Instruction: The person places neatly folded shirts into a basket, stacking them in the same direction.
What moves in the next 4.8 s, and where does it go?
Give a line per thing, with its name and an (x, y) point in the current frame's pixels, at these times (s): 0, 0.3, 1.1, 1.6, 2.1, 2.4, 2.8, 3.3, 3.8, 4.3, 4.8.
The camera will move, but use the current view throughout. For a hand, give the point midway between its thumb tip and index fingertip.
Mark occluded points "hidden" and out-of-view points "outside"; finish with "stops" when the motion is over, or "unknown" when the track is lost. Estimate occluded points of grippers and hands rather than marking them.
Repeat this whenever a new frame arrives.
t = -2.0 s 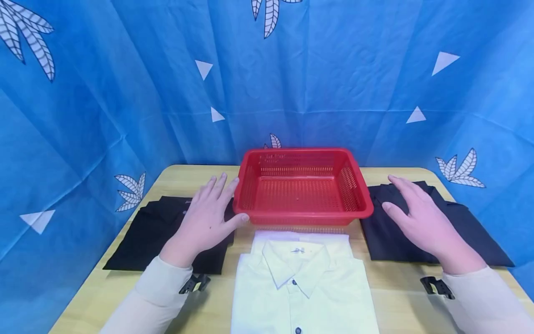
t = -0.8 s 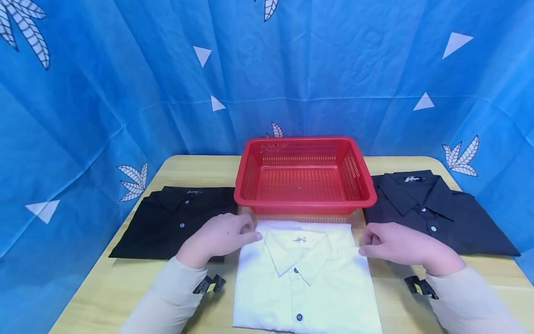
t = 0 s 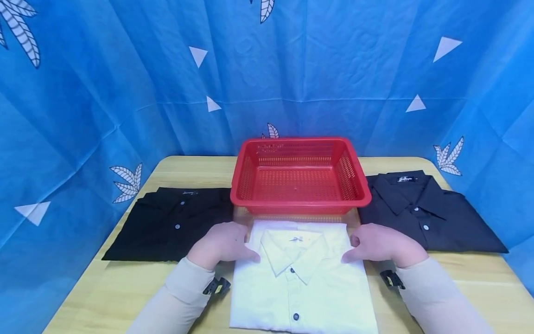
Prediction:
white folded shirt: (300, 276) (300, 276) (300, 276) (302, 276) (305, 276) (305, 274) (307, 265) (302, 244) (300, 224) (302, 197) (298, 171)
left hand: (248, 256) (252, 257) (252, 259) (254, 260) (254, 261) (251, 258) (251, 250) (245, 233) (241, 206) (246, 172) (245, 144)
right hand: (349, 257) (345, 257) (342, 256) (343, 260) (346, 257) (349, 255) (348, 244) (356, 232) (354, 210) (351, 176) (349, 143)

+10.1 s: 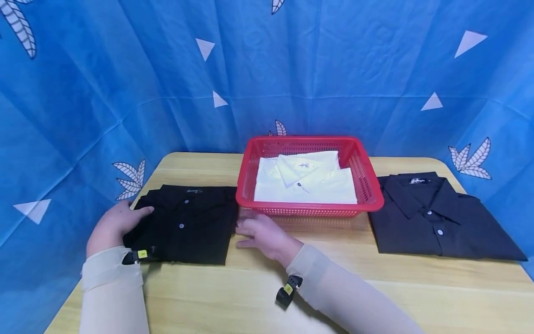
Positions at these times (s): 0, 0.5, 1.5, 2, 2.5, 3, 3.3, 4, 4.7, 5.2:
black folded shirt: (179, 224) (179, 224) (181, 225) (183, 224) (177, 226) (186, 209) (201, 197) (251, 171) (302, 161) (316, 184)
left hand: (132, 204) (134, 212) (139, 212) (136, 204) (142, 196) (144, 177) (146, 168) (188, 144) (241, 133) (251, 159)
right hand: (231, 220) (230, 219) (215, 211) (215, 206) (206, 207) (219, 186) (242, 168) (302, 145) (351, 141) (361, 161)

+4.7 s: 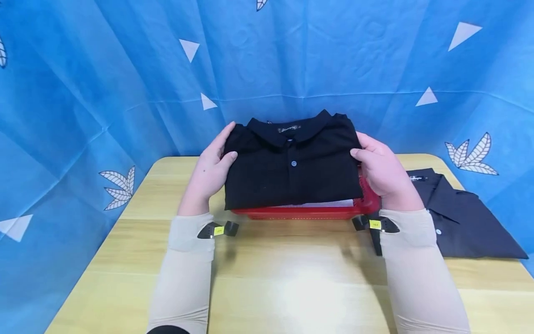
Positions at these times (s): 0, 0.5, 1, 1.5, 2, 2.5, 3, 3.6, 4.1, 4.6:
black folded shirt: (293, 162) (307, 186) (309, 188) (310, 193) (307, 197) stops
left hand: (231, 135) (241, 162) (249, 165) (260, 169) (263, 174) (264, 181) (262, 185) (268, 191) (271, 200) (271, 192)
right hand: (342, 141) (352, 161) (351, 164) (347, 165) (341, 170) (339, 175) (338, 177) (329, 192) (327, 199) (332, 189)

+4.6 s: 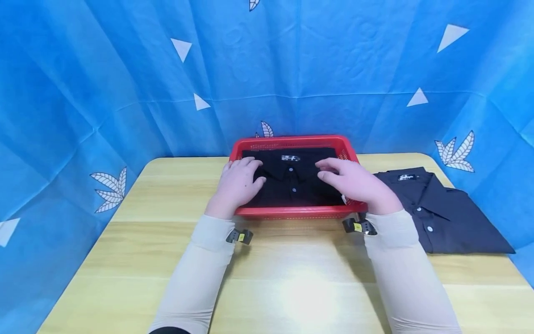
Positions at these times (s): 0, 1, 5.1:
left hand: (260, 171) (359, 228) (398, 220)
right hand: (315, 170) (453, 169) (463, 204)

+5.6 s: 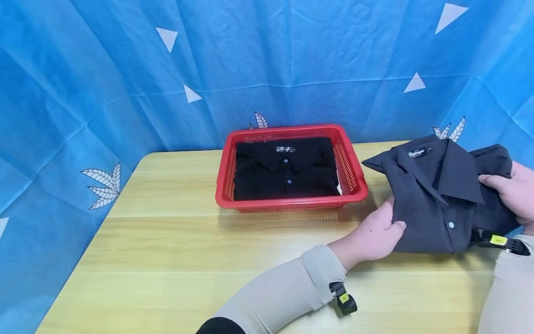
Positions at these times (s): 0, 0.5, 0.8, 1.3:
dark gray folded shirt: (446, 197) (432, 170) (393, 162) (338, 154)
left hand: (402, 204) (366, 166) (326, 154) (275, 151)
right hand: (477, 173) (480, 150) (441, 143) (387, 136)

